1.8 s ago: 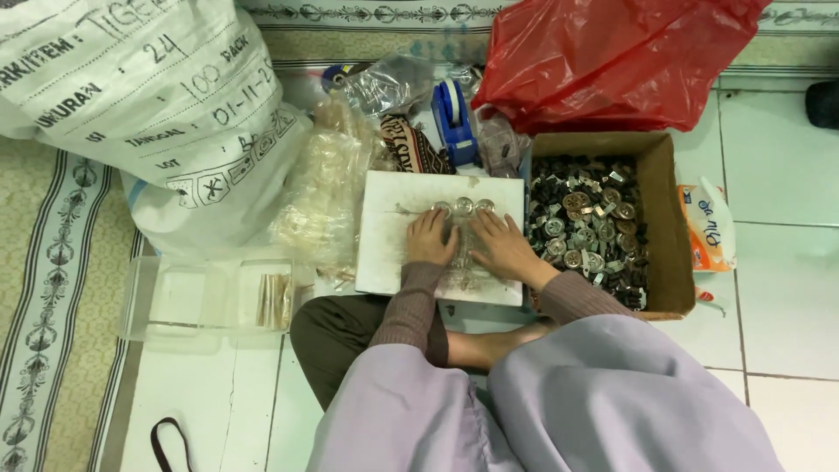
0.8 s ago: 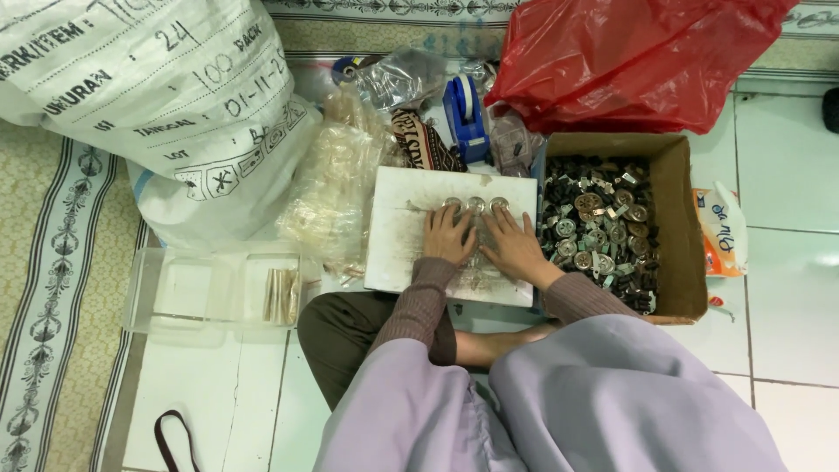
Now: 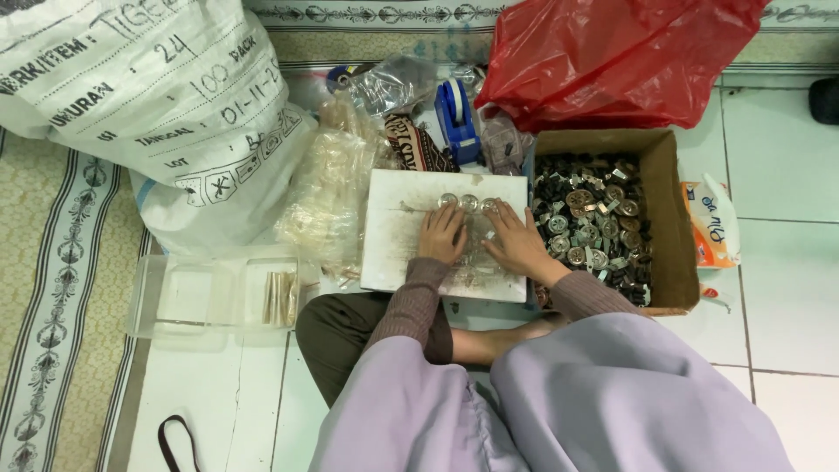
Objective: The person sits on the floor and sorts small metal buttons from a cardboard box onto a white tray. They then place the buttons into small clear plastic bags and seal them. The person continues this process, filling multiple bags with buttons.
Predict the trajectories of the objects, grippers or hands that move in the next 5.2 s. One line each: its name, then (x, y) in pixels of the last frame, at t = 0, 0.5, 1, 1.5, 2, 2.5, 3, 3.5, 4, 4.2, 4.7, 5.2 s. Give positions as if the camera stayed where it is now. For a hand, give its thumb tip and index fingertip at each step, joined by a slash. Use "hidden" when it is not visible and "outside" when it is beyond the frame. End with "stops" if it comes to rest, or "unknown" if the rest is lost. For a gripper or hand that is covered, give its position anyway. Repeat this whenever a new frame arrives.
round silver button: hidden hidden hidden hidden (571, 234) (529, 217) (489, 233) stops
left hand: (464, 227)/(464, 209) (564, 247)/(570, 230) (555, 275)/(556, 255) (556, 261)/(555, 252) (569, 236)/(568, 228) (518, 229)/(523, 219) (493, 249)/(488, 235) (486, 246)/(485, 238) (483, 242)/(484, 236) (473, 238)/(472, 227) (572, 246)/(577, 213) (549, 263)/(553, 249)
right hand: (479, 241)/(485, 210) (572, 257)/(574, 233) (582, 276)/(577, 263) (585, 258)/(583, 264) (584, 234)/(575, 236) (543, 222)/(541, 212) (497, 260)/(491, 243) (497, 254)/(489, 237) (494, 262)/(488, 236) (506, 246)/(504, 218) (580, 254)/(596, 222) (572, 275)/(569, 252)

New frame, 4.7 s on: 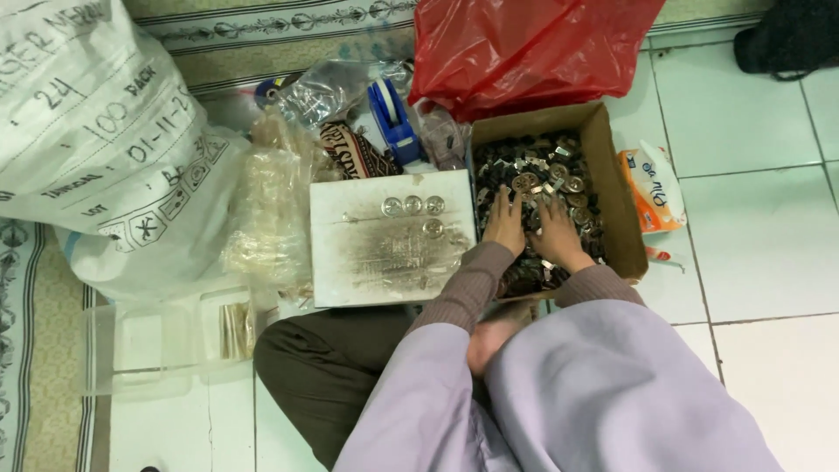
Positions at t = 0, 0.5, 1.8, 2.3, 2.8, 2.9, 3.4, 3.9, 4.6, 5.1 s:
left hand: (519, 226)/(519, 193) (504, 245)/(506, 231) (401, 235)/(394, 229) (412, 238)/(399, 225) (422, 242)/(416, 223) (424, 242)/(413, 219) (516, 234)/(512, 198) (512, 254)/(514, 235) (518, 240)/(512, 237) (508, 213)/(506, 211)
right hand: (528, 234)/(539, 200) (525, 255)/(520, 233) (423, 254)/(418, 227) (423, 264)/(421, 229) (424, 266)/(426, 228) (424, 261)/(426, 223) (518, 239)/(526, 200) (539, 262)/(533, 241) (530, 253)/(533, 227) (519, 218)/(521, 213)

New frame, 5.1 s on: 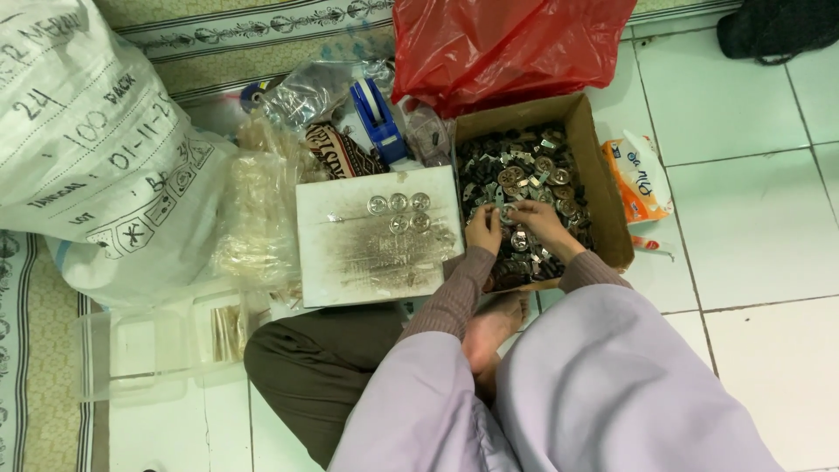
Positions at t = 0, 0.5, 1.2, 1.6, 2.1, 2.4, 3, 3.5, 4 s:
round silver button: (506, 210) (499, 200) (376, 228) hidden hidden hidden hidden (380, 222) (380, 222)
left hand: (495, 209)/(493, 207) (501, 208)/(495, 197) (378, 233)/(370, 222) (398, 240)/(391, 222) (398, 235)/(390, 211) (403, 235)/(396, 209) (404, 235)/(395, 209) (454, 204)/(451, 184) (503, 242)/(506, 217)
right hand: (505, 213)/(508, 208) (503, 198)/(504, 190) (415, 249)/(403, 218) (404, 265)/(400, 229) (407, 248)/(409, 212) (407, 246)/(407, 209) (413, 239)/(414, 201) (488, 209)/(507, 179) (521, 245)/(515, 215)

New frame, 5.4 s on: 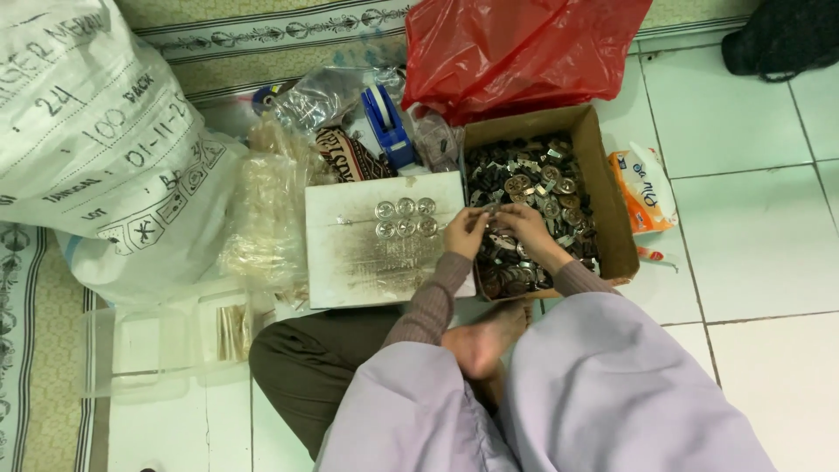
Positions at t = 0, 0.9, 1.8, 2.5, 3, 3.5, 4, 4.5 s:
round silver button: (493, 210) (431, 235) stops
round silver button: hidden hidden hidden hidden hidden (530, 252) (537, 243) (525, 229)
left hand: (488, 216)/(484, 214) (422, 255)/(417, 234) (420, 254)/(418, 232) (530, 252)/(527, 217) (522, 280)/(519, 260) (521, 280)/(519, 268) (526, 257)/(518, 251) (516, 231)/(510, 227)
right hand: (495, 212)/(495, 210) (438, 239)/(440, 227) (438, 258)/(432, 235) (541, 268)/(542, 228) (539, 280)/(539, 254) (540, 279)/(546, 258) (549, 254)/(556, 242) (531, 226)/(535, 222)

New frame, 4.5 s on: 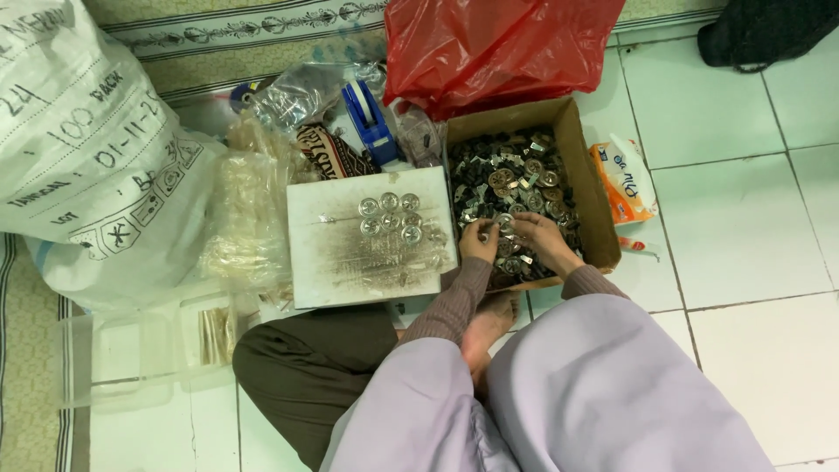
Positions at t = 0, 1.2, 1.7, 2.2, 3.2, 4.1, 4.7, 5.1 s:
round silver button: (505, 223) (480, 210) (390, 240) stops
left hand: (497, 225)/(491, 222) (480, 214)/(478, 214) (391, 244)/(382, 239) (401, 249)/(393, 242) (446, 226)/(438, 209) (493, 260)/(493, 245) (497, 231)/(495, 229) (484, 218)/(486, 218)
right hand: (510, 220)/(515, 216) (484, 209)/(484, 212) (415, 273)/(406, 247) (419, 279)/(409, 248) (469, 234)/(474, 203) (514, 264)/(505, 245) (503, 233)/(502, 228) (501, 208)/(499, 211)

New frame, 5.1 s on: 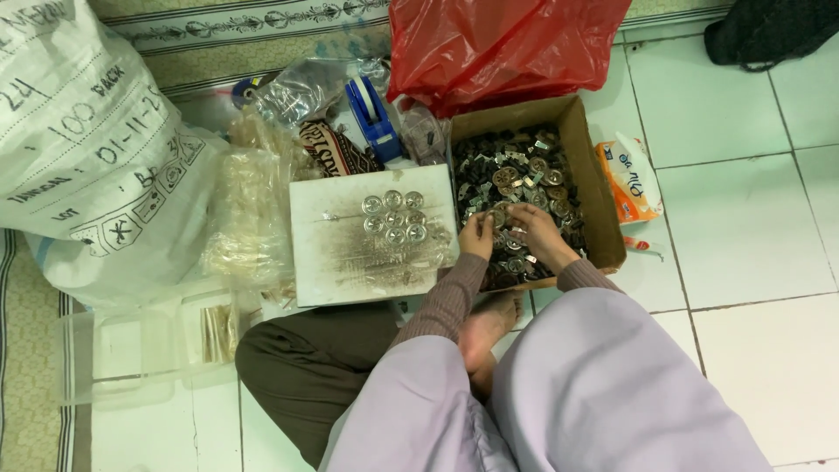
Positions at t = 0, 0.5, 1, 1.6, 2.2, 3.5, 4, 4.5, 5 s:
round bronze-tinted button: (498, 214) (501, 213) (379, 236) stops
left hand: (488, 216)/(490, 216) (497, 216)/(497, 214) (381, 240)/(375, 237) (382, 254)/(371, 238) (386, 254)/(383, 245) (509, 242)/(511, 215) (503, 257)/(499, 240) (507, 219)/(506, 222) (512, 219)/(506, 213)
right hand: (506, 207)/(504, 209) (502, 208)/(500, 212) (434, 233)/(435, 222) (409, 274)/(397, 246) (410, 279)/(399, 247) (506, 265)/(507, 235) (521, 252)/(513, 238) (516, 218)/(518, 218) (517, 215)/(521, 217)

